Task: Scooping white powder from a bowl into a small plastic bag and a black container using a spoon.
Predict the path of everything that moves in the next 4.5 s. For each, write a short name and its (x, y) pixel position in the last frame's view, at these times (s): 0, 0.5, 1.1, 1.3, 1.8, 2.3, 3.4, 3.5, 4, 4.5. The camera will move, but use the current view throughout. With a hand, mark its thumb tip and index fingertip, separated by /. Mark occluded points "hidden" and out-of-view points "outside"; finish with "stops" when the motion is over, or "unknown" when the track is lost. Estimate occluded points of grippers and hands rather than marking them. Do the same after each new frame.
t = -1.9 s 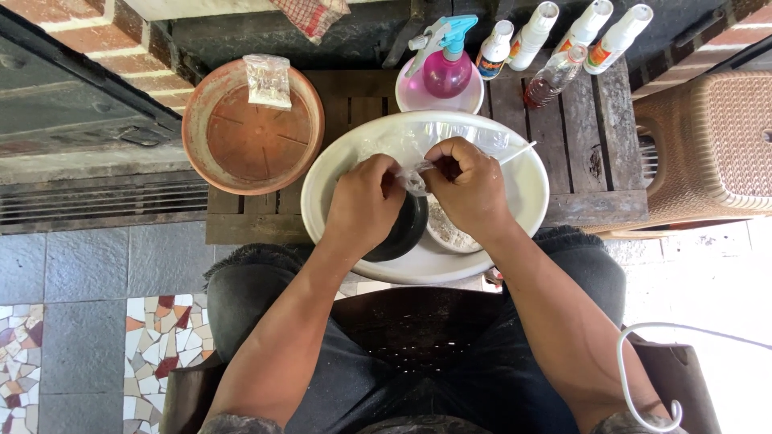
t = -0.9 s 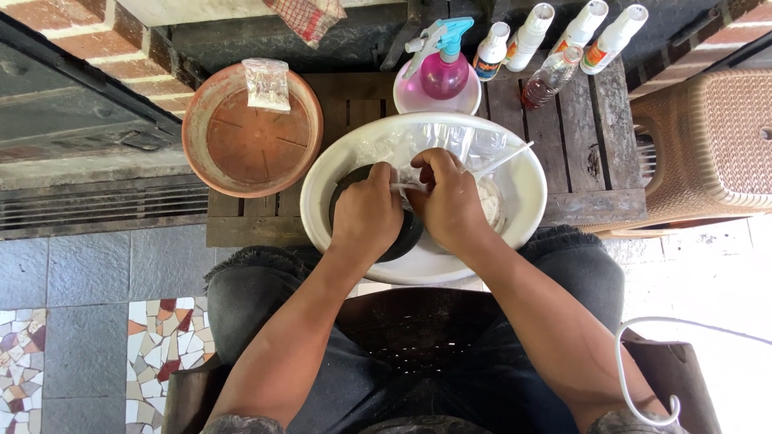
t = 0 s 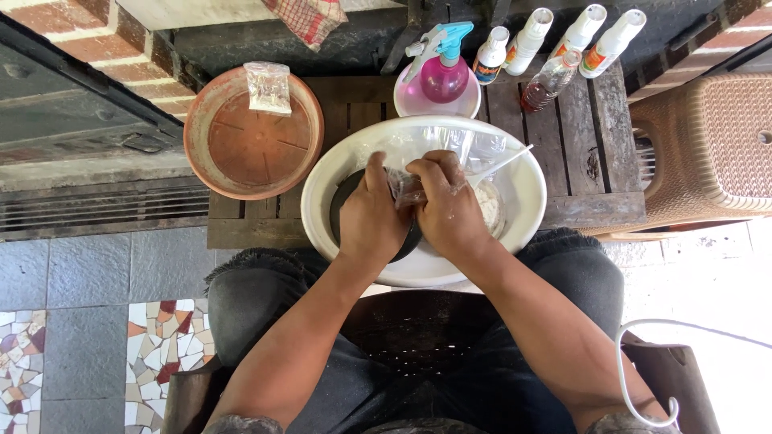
left hand: (400, 196)/(379, 151) (386, 171)/(364, 153) (400, 177)/(387, 181) (410, 184)/(390, 179) (391, 171)/(385, 175) (399, 185)/(385, 174) (392, 189)/(382, 200) (378, 190)/(366, 196) (380, 176)/(384, 182) (397, 198)/(371, 200)
right hand: (419, 182)/(411, 167) (434, 165)/(438, 151) (427, 161)/(445, 165) (429, 158)/(446, 163) (421, 164)/(427, 160) (432, 157)/(426, 166) (414, 179)/(418, 171) (421, 173)/(432, 166) (425, 171)/(428, 169) (404, 204)/(404, 182)

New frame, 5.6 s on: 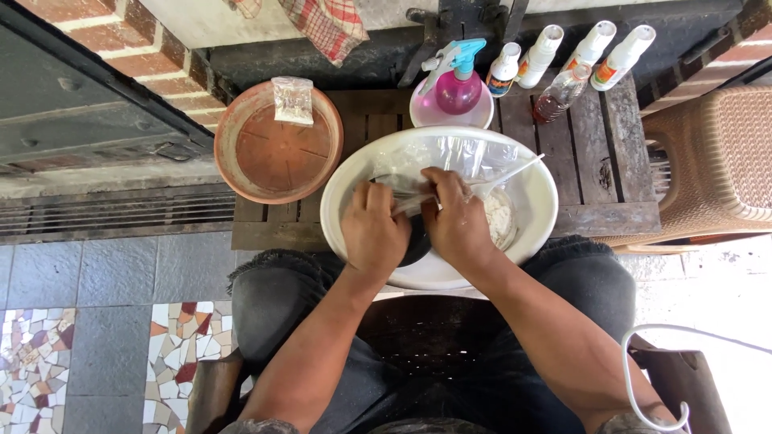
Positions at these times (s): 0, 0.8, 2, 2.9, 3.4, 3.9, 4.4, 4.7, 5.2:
small clear plastic bag: (413, 200) (417, 193) (419, 196) (425, 191) (423, 195) (407, 201) stops
white plastic spoon: (509, 174) (509, 174) (509, 174) (509, 174) (509, 174) (509, 174) (509, 174) (509, 174) (496, 183)
left hand: (389, 207)/(387, 211) (406, 206)/(400, 214) (409, 206)/(399, 205) (409, 200)/(402, 207) (415, 202)/(411, 194) (397, 195)/(394, 196) (388, 195)/(390, 193) stops
right hand: (427, 198)/(423, 172) (420, 196)/(423, 177) (433, 192)/(432, 166) (431, 202)/(447, 160) (431, 203)/(440, 163) (420, 204)/(434, 159) (537, 159)/(564, 141) (531, 156)/(555, 145) (527, 163)/(545, 153)

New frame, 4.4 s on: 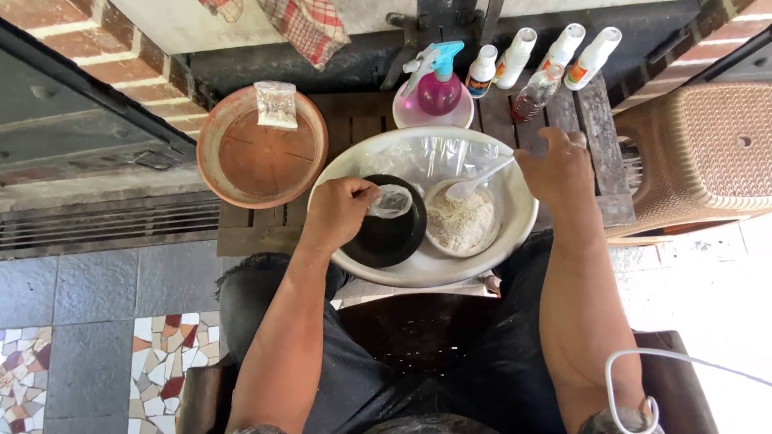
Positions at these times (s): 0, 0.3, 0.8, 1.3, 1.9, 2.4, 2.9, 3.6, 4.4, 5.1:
small clear plastic bag: (390, 201) (394, 198) (392, 199) (392, 205) (393, 204) (397, 204) (403, 210) (405, 212) (412, 203) (413, 208)
white plastic spoon: (485, 176) (485, 176) (481, 176) (470, 180) (468, 174) (474, 163) (468, 165) (481, 165) (479, 160) (438, 176)
left hand: (376, 194)/(378, 193) (381, 190)/(382, 189) (378, 192)/(380, 191) (378, 197)/(379, 195) (379, 196)/(381, 196) (383, 197)/(385, 197) (389, 201)/(389, 200) (392, 201)/(392, 202) (400, 197)/(398, 203) (403, 193)/(402, 201)
right hand: (518, 155)/(542, 137) (512, 153)/(534, 143) (509, 161)/(525, 150) (496, 162)/(498, 156) (499, 149)/(492, 153) (487, 145)/(484, 150) (490, 146)/(484, 151) (514, 137)/(506, 142) (503, 134)/(495, 140) (447, 168)/(441, 168)

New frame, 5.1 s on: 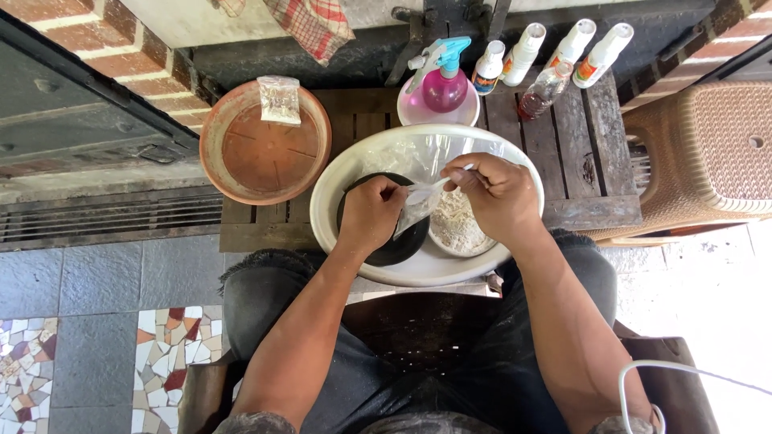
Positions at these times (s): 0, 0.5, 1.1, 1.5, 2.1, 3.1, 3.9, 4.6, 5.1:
small clear plastic bag: (415, 207) (398, 207) (398, 203) (400, 205) (401, 205) (401, 207) (402, 208) (407, 207) (414, 206)
white plastic spoon: (439, 183) (478, 166) (469, 170) (470, 168) (470, 172) (476, 167) (477, 166) (488, 167) (460, 174)
left hand: (406, 192)/(404, 200) (380, 193)/(383, 198) (380, 195)/(382, 195) (381, 196)/(384, 197) (382, 197)/(386, 199) (385, 199)/(388, 199) (385, 200)/(388, 200) (389, 199)/(389, 203) (400, 198)/(399, 204)
right hand: (450, 169)/(444, 169) (501, 144)/(495, 144) (483, 143)/(478, 146) (483, 142)/(476, 147) (481, 147)/(475, 151) (497, 139)/(488, 143) (496, 140)/(489, 142) (522, 134)/(513, 135) (493, 140)/(487, 141)

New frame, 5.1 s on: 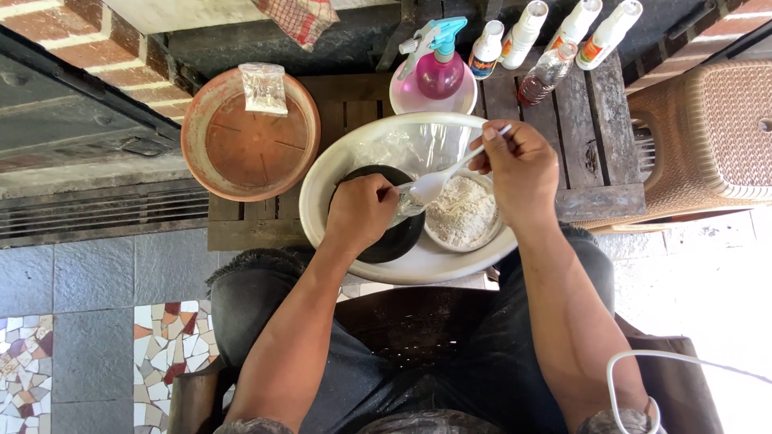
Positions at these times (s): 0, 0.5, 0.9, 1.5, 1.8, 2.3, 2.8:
white plastic spoon: (456, 168) (427, 180) (424, 185) (453, 171) (463, 164) stops
left hand: (393, 193)/(392, 199) (387, 189)/(388, 192) (386, 187)/(387, 192) (378, 187)/(378, 191) (379, 189)/(380, 192) stops
right hand: (491, 131)/(484, 132) (435, 174)/(425, 170) (427, 191)/(422, 187) (479, 154)/(466, 149) (479, 147)/(471, 144) (469, 150)/(463, 147) (472, 142)/(467, 142)

